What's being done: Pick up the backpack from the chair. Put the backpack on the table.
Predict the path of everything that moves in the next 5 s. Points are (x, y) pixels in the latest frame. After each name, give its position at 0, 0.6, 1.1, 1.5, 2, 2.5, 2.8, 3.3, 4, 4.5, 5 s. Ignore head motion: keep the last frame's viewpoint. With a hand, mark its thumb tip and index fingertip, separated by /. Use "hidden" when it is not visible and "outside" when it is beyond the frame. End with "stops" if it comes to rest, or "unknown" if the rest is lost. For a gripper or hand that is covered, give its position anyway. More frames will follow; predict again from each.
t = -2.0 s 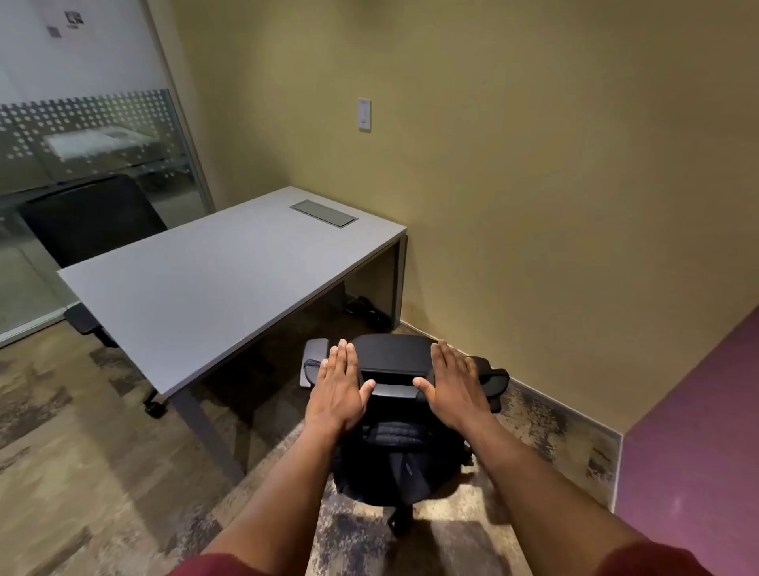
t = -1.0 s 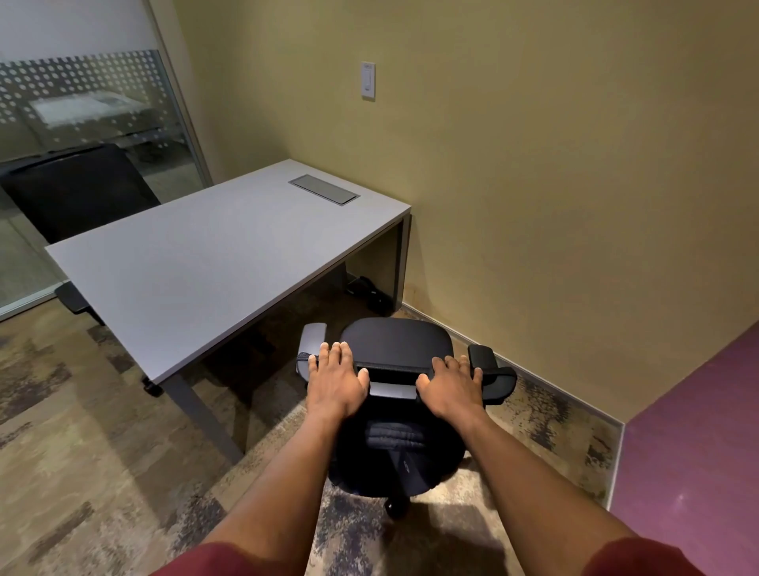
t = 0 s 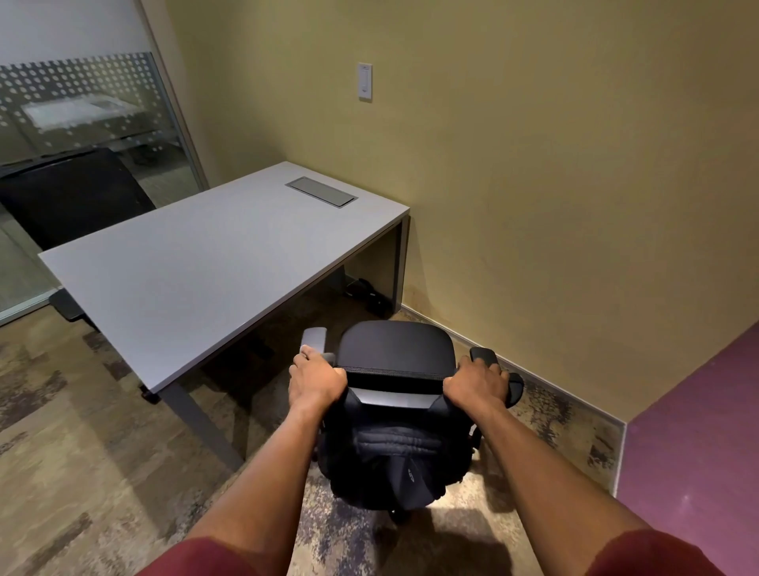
black backpack: (397, 457) (395, 458) (400, 460) (404, 462) (407, 484) (445, 513) (518, 514) (596, 501) (678, 438) (638, 363) (599, 294)
left hand: (338, 370)/(303, 349) (321, 370)/(292, 361) (317, 376)/(286, 370) (320, 381)/(291, 374) (319, 402)/(293, 400) (364, 414)/(345, 414) (480, 491)/(461, 442) (576, 435)/(597, 423) (671, 345)/(678, 322) (638, 265)/(625, 255) (604, 219)/(593, 212)
right hand: (455, 381)/(464, 369) (466, 384)/(488, 366) (487, 386)/(518, 380) (506, 389)/(536, 385) (499, 401)/(532, 401) (510, 384)/(545, 380) (563, 362)/(600, 363) (706, 354)/(731, 348) outside (704, 289)/(719, 282) (653, 238)/(657, 229)

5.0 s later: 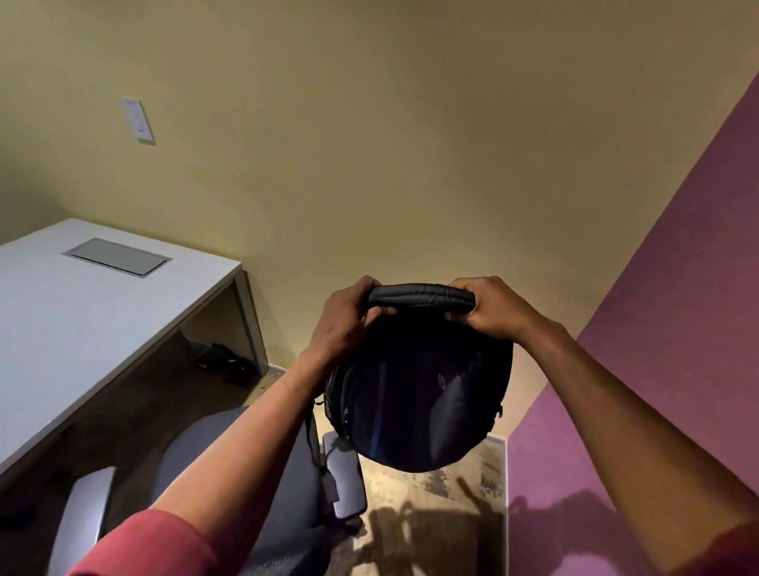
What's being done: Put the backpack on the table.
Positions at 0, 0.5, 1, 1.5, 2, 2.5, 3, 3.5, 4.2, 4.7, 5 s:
black backpack: (419, 382) (396, 339) (354, 305) (305, 295) (256, 289) (240, 273) (164, 212) (145, 217) (161, 223) (161, 213) (163, 209)
left hand: (392, 307)/(381, 297) (376, 267)/(365, 263) (336, 246)/(326, 240) (277, 227)/(270, 227) (258, 211)/(248, 205) (234, 195)/(221, 192) (180, 143)/(164, 138) (169, 158)/(145, 157) (190, 167)/(162, 165) (179, 172)/(145, 167) (171, 184)/(135, 170)
right hand: (450, 320)/(450, 313) (418, 272)/(415, 264) (374, 231)/(364, 230) (313, 210)/(297, 208) (227, 200)/(245, 197) (202, 186)/(204, 180) (146, 127)/(146, 121) (127, 140)/(120, 137) (145, 154)/(142, 147) (141, 148)/(139, 142) (145, 152)/(141, 143)

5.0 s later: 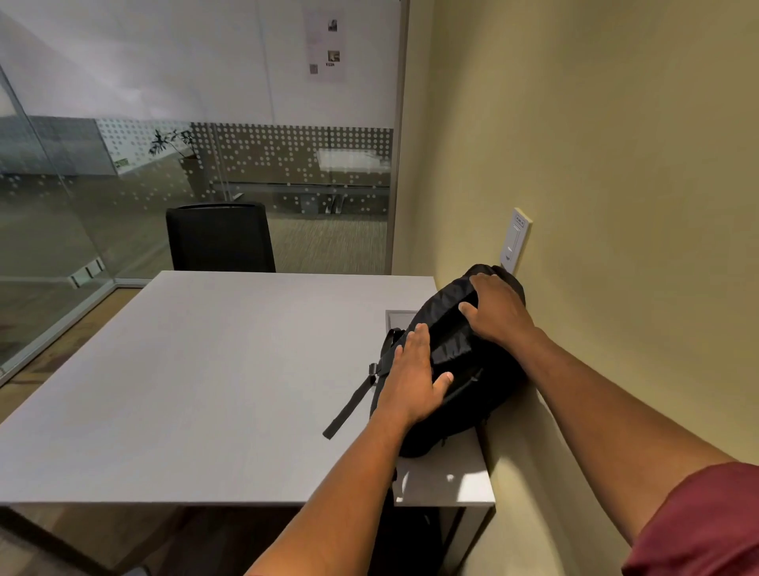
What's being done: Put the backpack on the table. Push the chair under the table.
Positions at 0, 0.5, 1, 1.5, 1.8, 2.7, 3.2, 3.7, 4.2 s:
left hand: (449, 371)/(422, 322) (383, 451)/(354, 385) outside/(244, 546) outside outside outside outside outside outside
right hand: (462, 303)/(474, 283) (435, 403)/(459, 364) outside/(414, 530) outside outside outside unknown

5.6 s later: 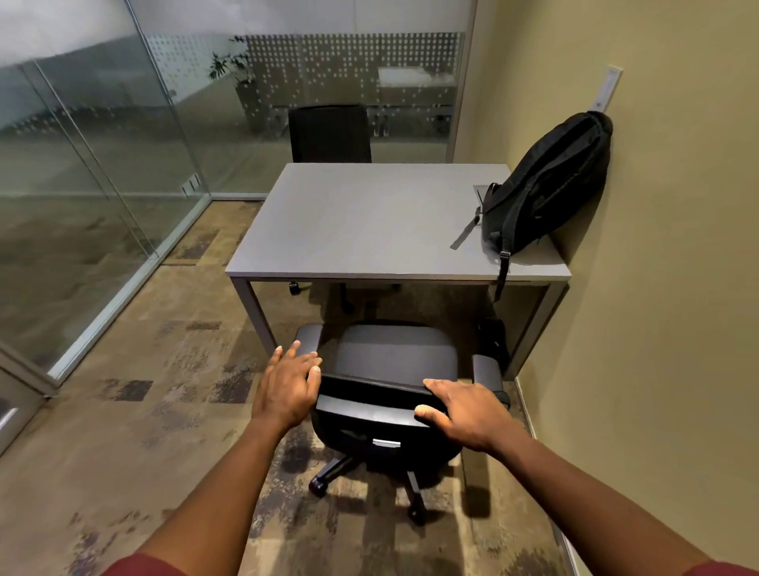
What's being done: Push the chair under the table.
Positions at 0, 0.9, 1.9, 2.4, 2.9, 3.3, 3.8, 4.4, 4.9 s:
black office chair with armrests: (391, 392) (427, 361) (413, 300) (397, 276) (396, 267) (402, 261) stops
left hand: (313, 367)/(317, 359) (360, 337)/(353, 324) (363, 274)/(358, 260) (358, 248)/(354, 237) (357, 239)/(354, 229) (359, 234)/(354, 223) (356, 232)/(352, 223) (360, 228)/(355, 218) (383, 230)/(378, 215)
right hand: (417, 406)/(426, 376) (454, 354)/(457, 335) (440, 282)/(444, 272) (428, 257)/(435, 246) (427, 243)/(433, 234) (429, 235)/(433, 228) (426, 234)/(430, 228) (426, 234)/(433, 226) (415, 228)/(427, 225)

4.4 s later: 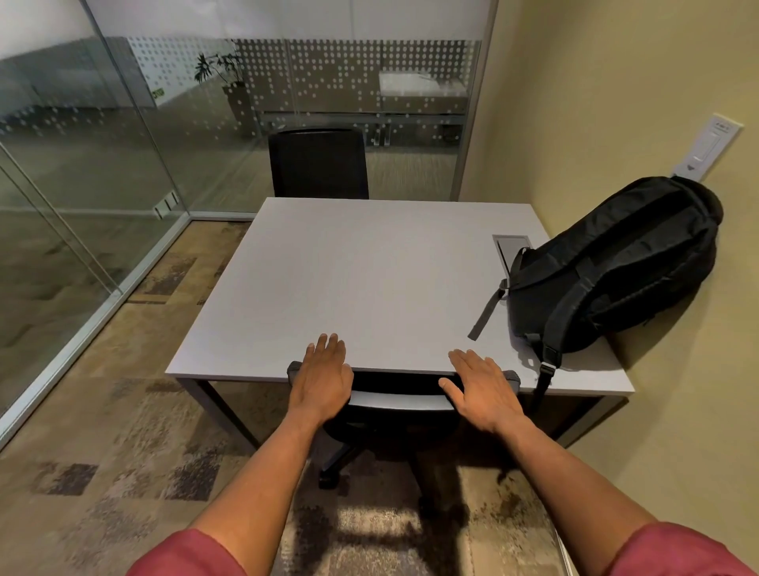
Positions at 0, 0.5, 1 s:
left hand: (342, 362)/(337, 338) (378, 368)/(370, 337) (383, 359)/(375, 325)
right hand: (443, 378)/(452, 352) (426, 371)/(443, 352) (426, 365)/(448, 339)

